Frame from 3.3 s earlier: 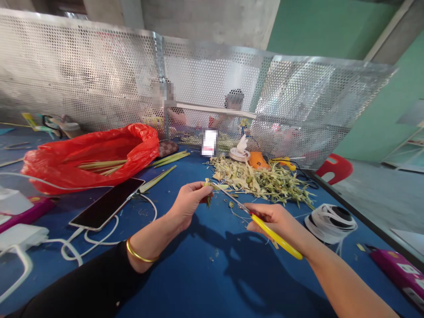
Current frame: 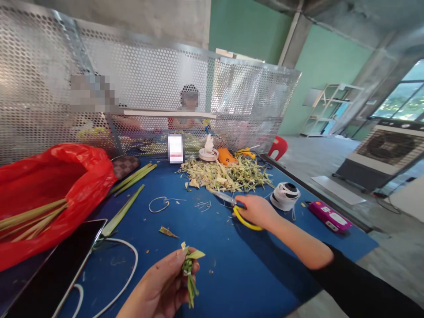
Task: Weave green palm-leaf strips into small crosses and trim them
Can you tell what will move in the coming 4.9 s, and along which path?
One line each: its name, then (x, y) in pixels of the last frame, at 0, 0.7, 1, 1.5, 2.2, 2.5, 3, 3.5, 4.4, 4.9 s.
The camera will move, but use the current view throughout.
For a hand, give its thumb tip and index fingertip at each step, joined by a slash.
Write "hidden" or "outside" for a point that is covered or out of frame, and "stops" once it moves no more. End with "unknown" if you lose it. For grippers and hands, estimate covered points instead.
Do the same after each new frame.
scissors with yellow and red handles: (235, 205) (226, 207) (199, 235) (205, 211) (212, 186) (228, 200) (228, 211) (231, 206) (225, 223) (225, 224)
small woven palm-leaf cross: (188, 264) (190, 268) (193, 274) (191, 273) (187, 262) (190, 250) (215, 224) (207, 219) (176, 203) (178, 204)
left hand: (189, 255)/(194, 254) (189, 252)/(199, 256) (191, 256)/(199, 261) (191, 256)/(200, 263) (186, 248)/(194, 250) (189, 244)/(191, 239) (218, 222)/(214, 223) (211, 222)/(208, 224) (181, 208)/(176, 208) (183, 209)/(178, 206)
right hand: (237, 211)/(238, 206) (224, 215)/(226, 211) (202, 246)/(199, 232) unknown

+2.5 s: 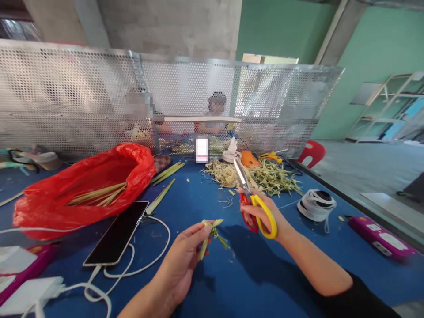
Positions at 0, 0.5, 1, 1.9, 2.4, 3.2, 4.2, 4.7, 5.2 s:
scissors with yellow and red handles: (250, 196) (251, 205) (254, 202) (245, 217) (245, 218) (241, 223) (241, 223) (240, 221) (247, 223)
small woven palm-leaf cross: (213, 231) (237, 215) (229, 210) (203, 192) (205, 193) (209, 205) (211, 206) (213, 209) (223, 214)
left hand: (213, 226)/(215, 224) (239, 212)/(235, 213) (233, 213)/(229, 214) (207, 197)/(203, 196) (208, 198)/(204, 195) (209, 200)/(210, 198) (210, 198)/(213, 199) (211, 197)/(215, 197) (224, 205)/(223, 206)
right hand: (242, 206)/(239, 192) (242, 214)/(240, 201) (245, 209)/(243, 197) (241, 229)/(238, 214) (239, 228)/(236, 215) (238, 235)/(233, 220) (236, 233)/(234, 225) (248, 228)/(243, 216) (252, 224)/(250, 211)

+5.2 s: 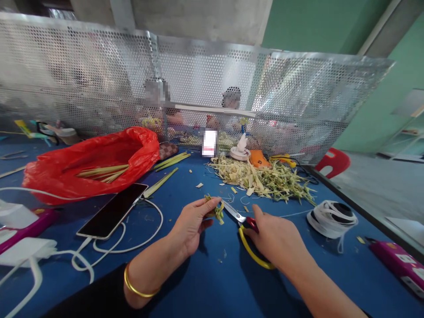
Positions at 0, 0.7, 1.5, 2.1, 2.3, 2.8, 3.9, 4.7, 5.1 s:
small woven palm-leaf cross: (218, 209) (238, 216) (239, 215) (238, 215) (240, 218) (242, 219) (236, 212) (224, 201) (227, 208)
left hand: (220, 199)/(219, 201) (235, 214)/(235, 219) (241, 227)/(240, 230) (241, 222)/(239, 234) (242, 227)/(237, 241) (243, 223)/(240, 233) (240, 221)/(238, 225) (230, 211)/(230, 212) (229, 212)/(232, 214)
right hand: (249, 226)/(249, 212) (238, 216)/(240, 217) (237, 216)/(239, 222) (242, 213)/(238, 210) (243, 214)/(238, 214) (244, 213)/(240, 214) (246, 205)/(242, 209) (242, 204)/(238, 208) (227, 221)/(230, 231)

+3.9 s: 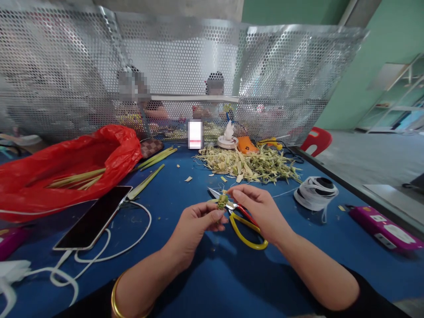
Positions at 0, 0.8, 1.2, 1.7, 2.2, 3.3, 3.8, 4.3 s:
scissors with yellow and red handles: (234, 209) (234, 209) (234, 209) (234, 209) (234, 209) (234, 209) (244, 214) (260, 178)
small woven palm-leaf cross: (222, 201) (210, 192) (214, 199) (211, 198) (211, 202) hidden hidden hidden
left hand: (226, 211)/(226, 214) (216, 201)/(217, 202) (216, 203)/(219, 204) (215, 201)/(216, 203) (222, 206)/(220, 210) (212, 195)/(208, 197) (195, 189)/(191, 179) (218, 199)/(219, 187)
right hand: (232, 193)/(229, 198) (228, 193)/(225, 197) (213, 212)/(218, 221) (219, 207)/(223, 217) (226, 209)/(226, 216) (251, 169)/(248, 167) (251, 226)/(241, 209) (255, 186)/(250, 175)

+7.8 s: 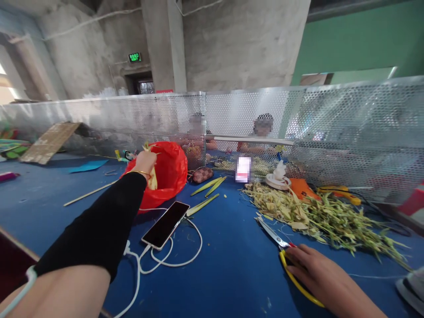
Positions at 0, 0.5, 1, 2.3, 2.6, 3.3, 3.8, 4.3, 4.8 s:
bunch of palm-leaf strips: hidden hidden (208, 163) (219, 200) (224, 202) stops
single green palm-leaf strip: hidden hidden hidden hidden hidden (255, 235) (261, 223) (258, 249) (260, 250)
right hand: (289, 262)/(286, 263) (290, 263)/(286, 264) (291, 262)/(287, 263) (292, 263)/(290, 262) (293, 261)/(291, 261) (264, 239)/(266, 245) (272, 238)/(269, 249) (255, 262)/(262, 261) (261, 254)/(264, 261)

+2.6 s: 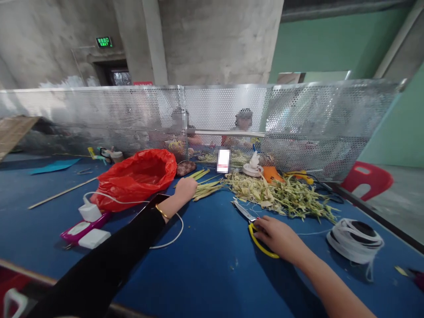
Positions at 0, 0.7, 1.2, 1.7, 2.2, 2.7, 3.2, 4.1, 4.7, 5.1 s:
single green palm-leaf strip: hidden (227, 214) (232, 203) (229, 224) (229, 224) (235, 226) (235, 226) (233, 223) (228, 221) (231, 222)
left hand: (199, 189)/(198, 183) (224, 211)/(222, 218) (217, 196)/(215, 202) (231, 212)/(224, 218) (228, 211)/(226, 218) (233, 219)/(230, 227) (232, 222)/(230, 230) (231, 216)/(227, 223) (222, 208)/(222, 212) (227, 208)/(226, 214)
right hand: (258, 231)/(257, 232) (234, 216)/(237, 221) (240, 214)/(238, 224) (226, 234)/(232, 233) (229, 226)/(233, 232) (232, 224)/(235, 236) (240, 231)/(238, 233) (232, 226)/(238, 234) (236, 231)/(239, 238) (236, 229)/(238, 238)

